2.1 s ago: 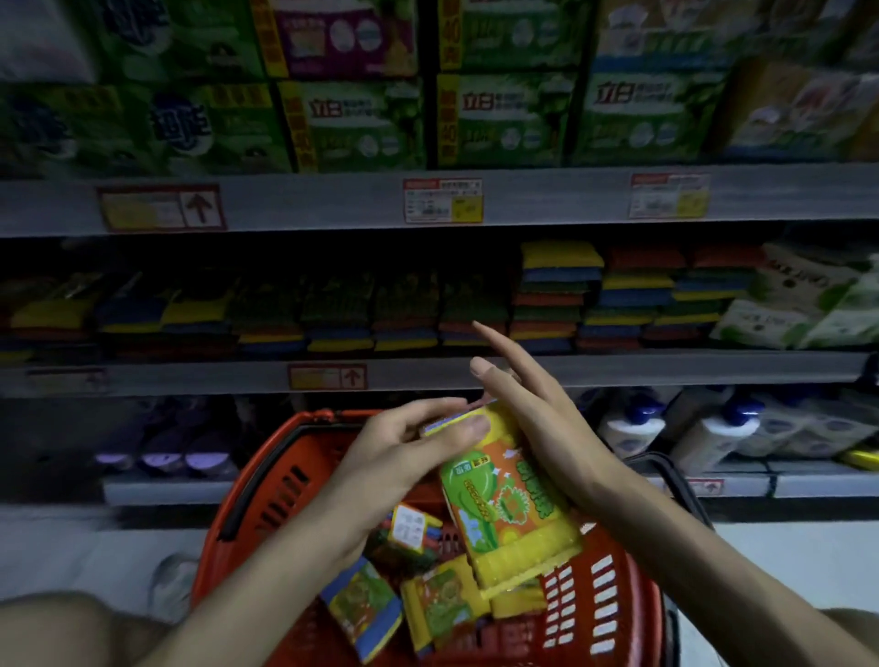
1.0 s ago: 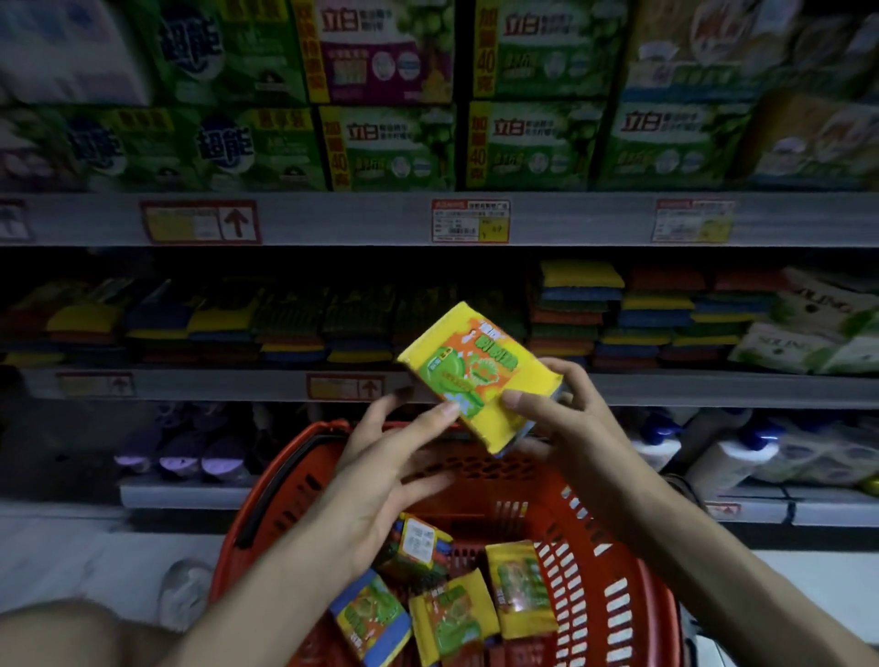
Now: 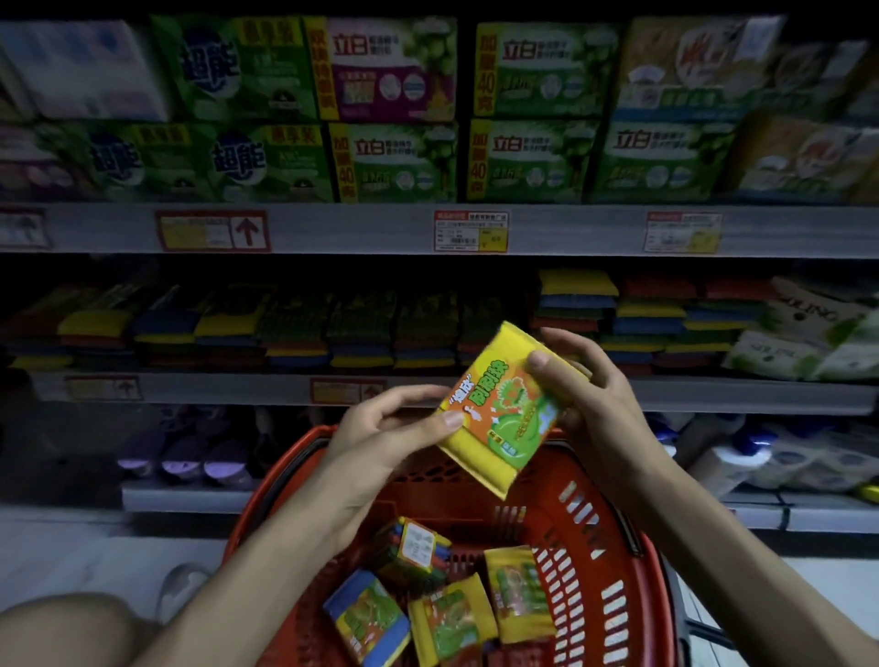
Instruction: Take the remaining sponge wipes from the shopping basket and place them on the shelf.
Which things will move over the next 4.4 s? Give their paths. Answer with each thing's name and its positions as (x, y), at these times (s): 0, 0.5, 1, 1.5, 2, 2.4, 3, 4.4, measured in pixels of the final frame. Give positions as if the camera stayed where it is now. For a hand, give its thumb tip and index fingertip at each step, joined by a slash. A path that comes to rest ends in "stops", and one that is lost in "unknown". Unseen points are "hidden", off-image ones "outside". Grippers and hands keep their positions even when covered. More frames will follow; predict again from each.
yellow sponge wipe pack: (505, 408) (451, 350) (471, 325) (490, 301) stops
left hand: (465, 423)/(452, 397) (413, 369)/(404, 379) (435, 347)/(428, 351) (451, 357)/(448, 318) (459, 352)/(448, 319) (460, 347)/(444, 316) (456, 343)/(453, 333) (474, 357)/(450, 331)
right hand: (535, 363)/(535, 333) (512, 410)/(502, 400) (500, 422)/(501, 354) (529, 384)/(526, 313) (519, 366)/(531, 306) (522, 361)/(537, 305) (528, 345)/(526, 343) (556, 341)/(565, 349)

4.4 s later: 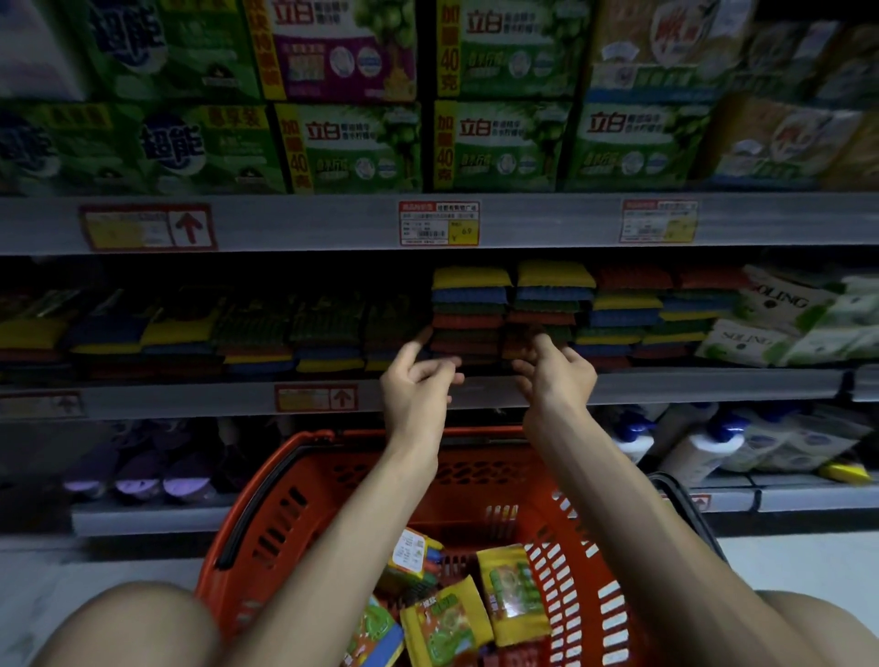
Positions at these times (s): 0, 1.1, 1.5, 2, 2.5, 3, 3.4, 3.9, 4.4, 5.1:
yellow sponge wipe pack: (446, 623) (446, 623) (446, 623) (446, 623) (446, 623) (440, 647) (433, 632) (367, 589) (296, 537) (276, 492)
multicolored sponge wipe pack with white label: (412, 560) (412, 560) (412, 560) (412, 560) (412, 560) (412, 560) (412, 560) (412, 560) (390, 563) (429, 489)
left hand: (448, 357)/(422, 330) (449, 392)/(443, 360) (419, 502)/(422, 446) (309, 599)/(327, 554) (284, 622)/(301, 589) (285, 603)/(294, 584) (296, 610)/(297, 582) (362, 608)/(352, 534) (294, 535)/(267, 501) (264, 480)/(241, 469)
right hand: (533, 337)/(543, 344) (520, 360)/(516, 362) (454, 503)/(467, 439) (446, 629)/(441, 548) (423, 612)/(428, 549) (451, 661)/(437, 579) outside/(443, 578) (401, 625)/(386, 523) (390, 611)/(414, 547) (406, 551)/(444, 471)

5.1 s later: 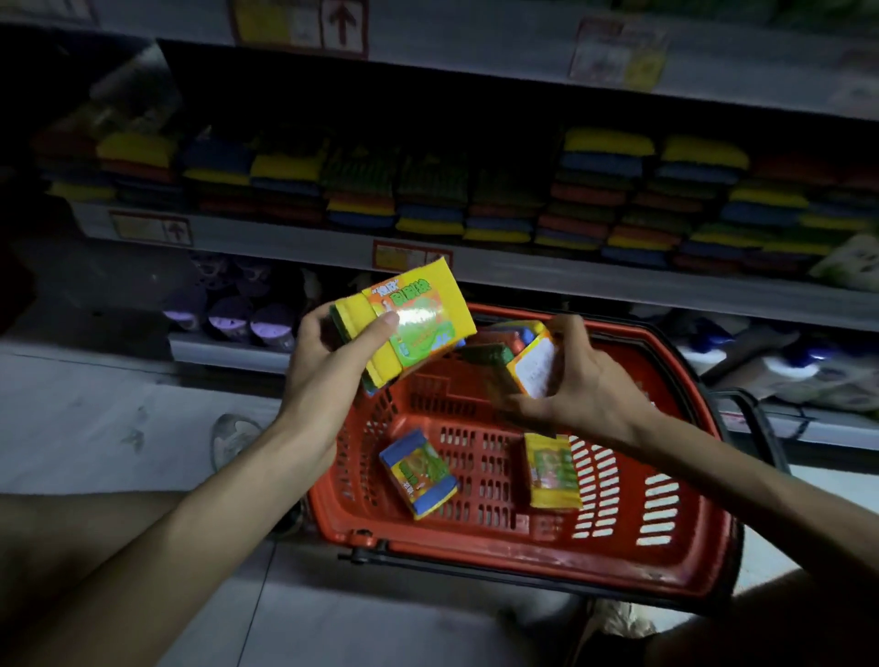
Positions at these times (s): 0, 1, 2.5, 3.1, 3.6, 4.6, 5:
yellow sponge wipe pack: (405, 323) (467, 243) (475, 266) (464, 253) (479, 238) (523, 150) (531, 140)
multicolored sponge wipe pack with white label: (515, 358) (557, 293) (632, 349) (585, 396) (574, 392) (552, 343) (558, 305)
left hand: (395, 311)/(362, 304) (452, 242)/(430, 234) (469, 223)/(425, 220) (468, 199)/(401, 235) (497, 291)/(426, 200) (494, 179)/(469, 176) (461, 209)/(468, 163)
right hand: (504, 399)/(544, 338) (565, 317)/(629, 221) (624, 273)/(578, 233) (567, 322)/(530, 266) (545, 317)/(525, 273) (546, 267)/(553, 188) (554, 230)/(564, 160)

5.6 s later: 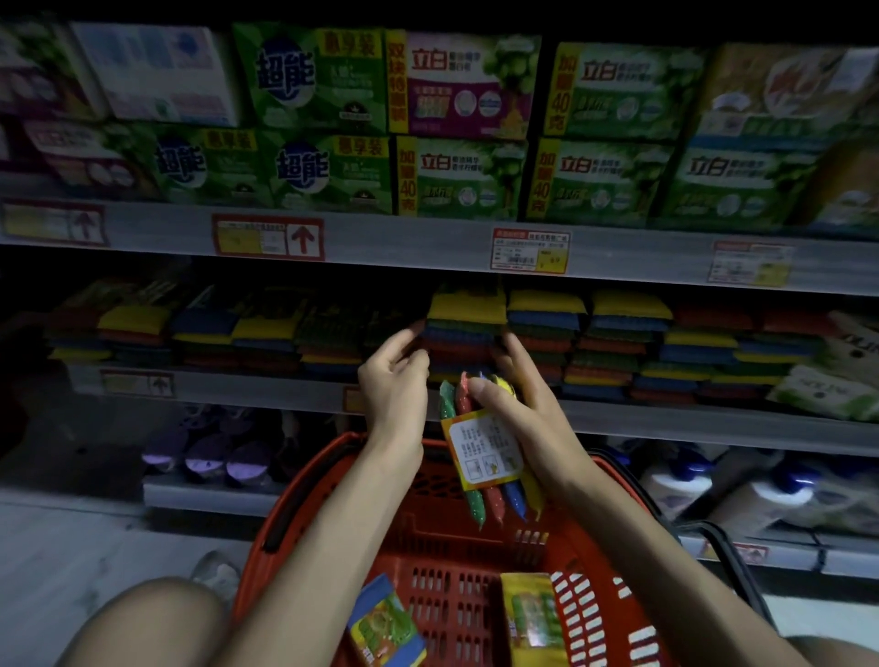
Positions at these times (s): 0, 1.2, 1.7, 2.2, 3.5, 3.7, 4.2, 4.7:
multicolored sponge wipe pack with white label: (486, 448) (509, 442) (499, 445) (516, 435) (513, 444) (516, 442) (521, 440) (530, 450)
left hand: (420, 349)/(410, 324) (411, 349)/(401, 337) (418, 351)/(429, 341) (423, 350)/(429, 346) (428, 351)/(425, 341) (435, 352)/(431, 337) (434, 356)/(426, 344) (440, 370)/(414, 336)
right hand: (472, 385)/(502, 322) (505, 375)/(490, 369) (488, 371)/(496, 346) (513, 364)/(528, 362) (513, 372)/(515, 368) (515, 373)/(527, 369) (519, 370)/(528, 366) (534, 377)/(554, 347)

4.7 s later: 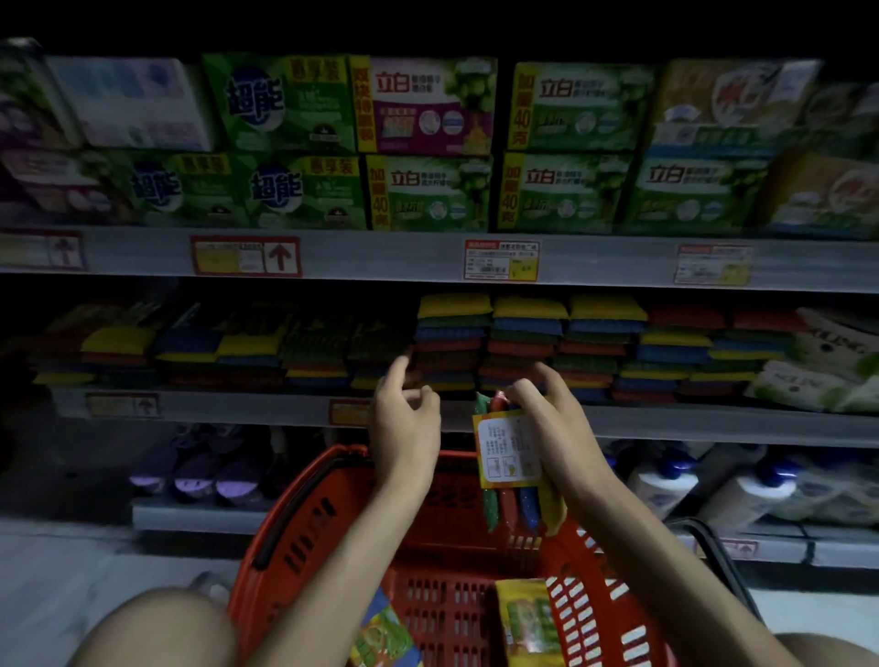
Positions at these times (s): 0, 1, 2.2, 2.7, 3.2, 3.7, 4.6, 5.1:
multicolored sponge wipe pack with white label: (512, 455) (523, 470) (443, 403) (357, 362) (346, 339) (360, 329) (368, 326) (368, 325)
left hand: (423, 379)/(396, 347) (451, 389)/(410, 343) (458, 442)/(416, 390) (342, 410)/(327, 403) (319, 377)/(315, 367) (325, 378)/(322, 340) (335, 363)/(324, 333) (336, 364)/(329, 354)
right hand: (513, 382)/(534, 352) (516, 393)/(542, 361) (480, 448)/(491, 421) (384, 409)/(401, 390) (366, 422)/(380, 363) (376, 403)/(396, 341) (387, 382)/(418, 337) (392, 361)/(397, 387)

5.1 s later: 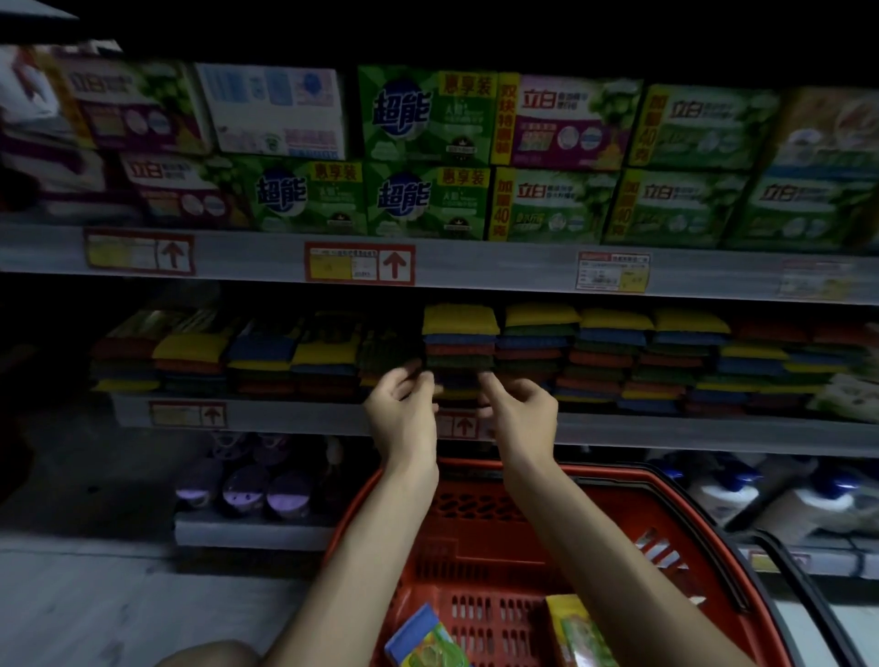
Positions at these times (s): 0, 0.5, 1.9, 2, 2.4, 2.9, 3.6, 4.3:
left hand: (425, 373)/(416, 363) (421, 366)/(423, 353) (441, 412)/(440, 373) (444, 425)/(443, 376) (447, 427)/(444, 376) (449, 465)/(445, 415) (480, 619)/(485, 546) outside/(468, 627)
right hand: (485, 370)/(485, 396) (488, 374)/(489, 376) (479, 427)/(490, 379) (483, 435)/(488, 381) (487, 436)/(484, 384) (493, 468)/(492, 395) outside/(586, 602) (562, 652)/(581, 577)

